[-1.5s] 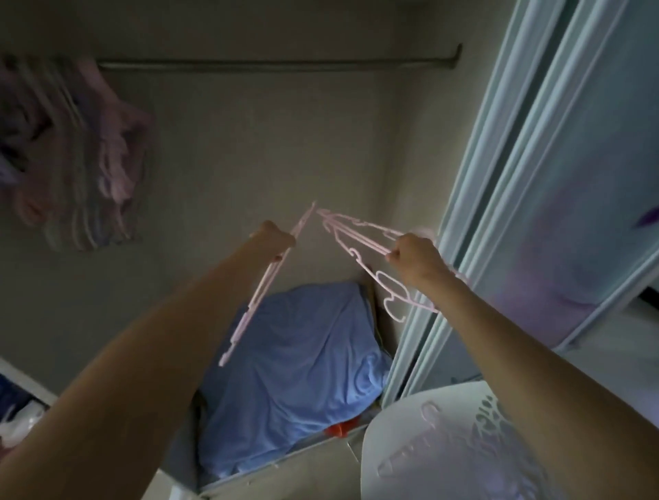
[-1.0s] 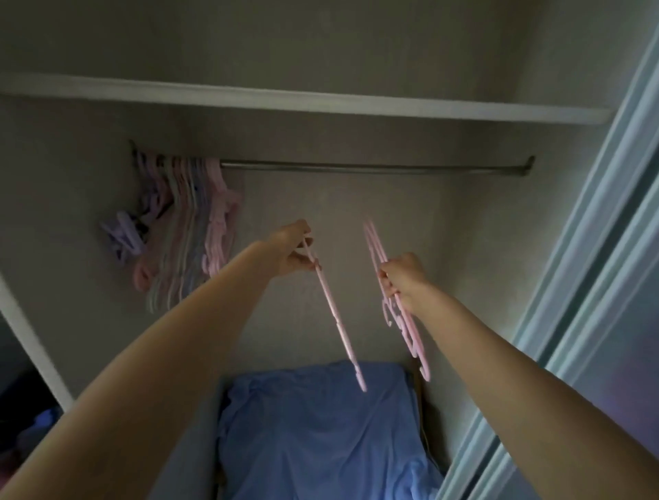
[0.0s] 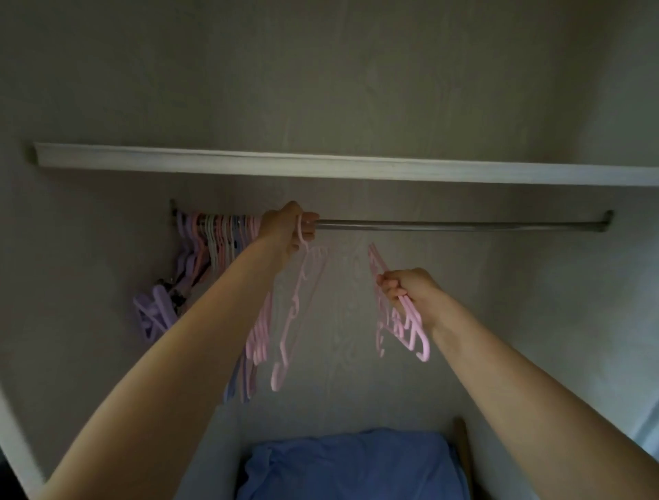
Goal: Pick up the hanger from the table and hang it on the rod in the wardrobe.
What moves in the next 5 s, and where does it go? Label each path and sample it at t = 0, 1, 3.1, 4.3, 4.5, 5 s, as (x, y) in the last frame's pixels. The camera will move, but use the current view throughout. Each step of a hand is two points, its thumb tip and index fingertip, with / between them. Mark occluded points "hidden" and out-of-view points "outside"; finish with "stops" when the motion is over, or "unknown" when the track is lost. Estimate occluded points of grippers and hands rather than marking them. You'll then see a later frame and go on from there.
pink plastic hanger: (299, 304) (279, 298) hidden hidden hidden hidden
pink plastic hanger: (394, 307) (357, 292) (326, 317) (272, 309) (271, 307) hidden
pink plastic hanger: (401, 307) (362, 292) (421, 291) (378, 273) (372, 270) (374, 276)
left hand: (299, 213)/(317, 220) (277, 240)/(277, 213) (321, 220)/(331, 222) (271, 230)/(277, 219) (271, 231)/(280, 213) (359, 298)/(362, 287)
right hand: (383, 280)/(380, 276) (346, 263)/(342, 260) (407, 268)/(404, 271) (368, 253)/(361, 254) (365, 251)/(358, 255) (368, 261)/(354, 251)

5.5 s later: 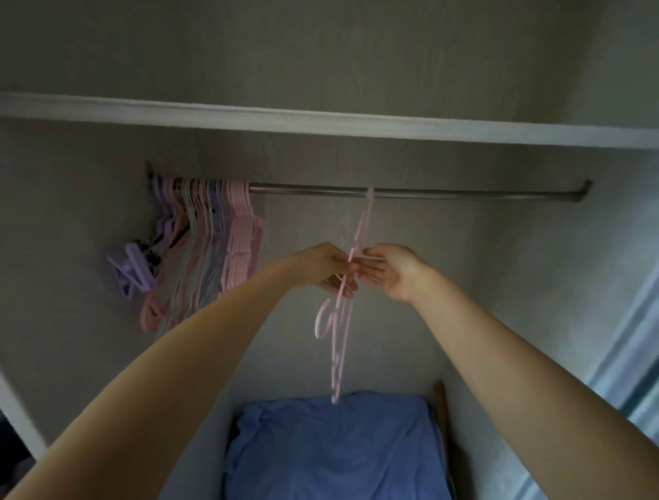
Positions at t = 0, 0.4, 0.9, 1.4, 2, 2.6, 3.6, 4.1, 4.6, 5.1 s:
pink plastic hanger: (346, 297) (354, 312) (320, 263) (279, 254) (256, 261) hidden hidden hidden hidden hidden
left hand: (357, 267)/(356, 281) (329, 239)/(335, 248) (281, 196)/(280, 201) (248, 201)/(245, 172) (222, 209)/(218, 174) (301, 231)/(302, 219) outside outside outside outside
right hand: (369, 256)/(360, 255) (344, 225)/(331, 235) (310, 192)/(303, 200) (274, 197)/(272, 182) (236, 215)/(246, 170) (331, 241)/(326, 224) outside outside outside outside

